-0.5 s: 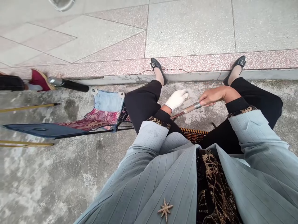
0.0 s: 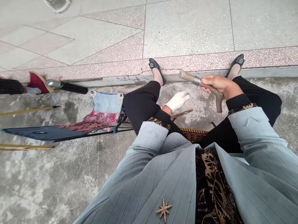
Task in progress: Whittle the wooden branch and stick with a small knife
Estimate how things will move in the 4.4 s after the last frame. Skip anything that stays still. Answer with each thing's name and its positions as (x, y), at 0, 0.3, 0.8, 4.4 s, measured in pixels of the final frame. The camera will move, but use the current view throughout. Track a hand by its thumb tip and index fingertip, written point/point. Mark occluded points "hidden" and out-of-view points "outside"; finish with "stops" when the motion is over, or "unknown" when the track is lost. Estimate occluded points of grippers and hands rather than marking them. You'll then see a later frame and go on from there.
thick wooden branch with wire wrap: (206, 85) (201, 100) (207, 86) (201, 93)
right hand: (197, 80)/(201, 86) (197, 102)/(204, 104) (195, 81)/(200, 87) (195, 95)/(202, 97)

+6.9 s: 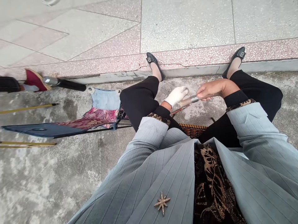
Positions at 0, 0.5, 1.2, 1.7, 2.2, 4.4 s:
thick wooden branch with wire wrap: (201, 97) (204, 82) (203, 87) (200, 90) (203, 85) (200, 98)
left hand: (187, 91)/(187, 95) (190, 92)/(190, 96) (189, 93)/(188, 96) (186, 87)/(187, 92) (190, 92)/(189, 96) (182, 87)/(182, 91)
right hand: (195, 100)/(204, 99) (193, 79)/(199, 84) (196, 85)/(202, 90) (197, 91)/(201, 93) (196, 81)/(201, 87) (195, 99)/(201, 101)

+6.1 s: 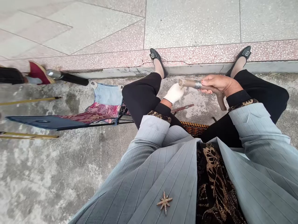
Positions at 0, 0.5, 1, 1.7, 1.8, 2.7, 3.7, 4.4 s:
thick wooden branch with wire wrap: (205, 87) (202, 86) (202, 96) (203, 90) (203, 95) (200, 98) (203, 91) (207, 82)
right hand: (198, 84)/(201, 90) (193, 86)/(201, 90) (195, 94)/(203, 97) (197, 88)/(200, 93) (199, 95)/(201, 99) (197, 99)/(203, 101) (199, 94)/(203, 97) (196, 77)/(202, 83)

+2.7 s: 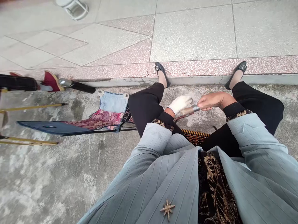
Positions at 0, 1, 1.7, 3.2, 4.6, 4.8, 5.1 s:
thick wooden branch with wire wrap: (202, 107) (204, 100) (207, 92) (202, 102) (206, 92) (205, 102) (202, 102)
right hand: (198, 108)/(205, 110) (200, 103)/(205, 105) (197, 87)/(203, 92) (196, 103)/(202, 104) (198, 89)/(202, 94) (201, 103)/(205, 105) (197, 104)/(205, 104)

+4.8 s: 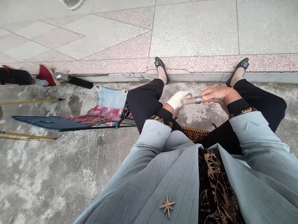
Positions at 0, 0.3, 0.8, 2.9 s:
thick wooden branch with wire wrap: (205, 100) (203, 100) (205, 97) (201, 106)
right hand: (202, 100)/(205, 103) (197, 102)/(205, 102) (202, 97)/(204, 100) (195, 106)/(201, 105)

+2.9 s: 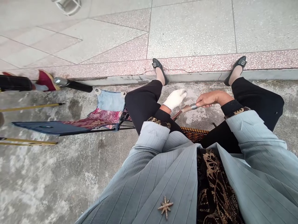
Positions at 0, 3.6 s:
thick wooden branch with wire wrap: (199, 105) (207, 83)
right hand: (193, 106)/(199, 105) (208, 82)/(205, 87)

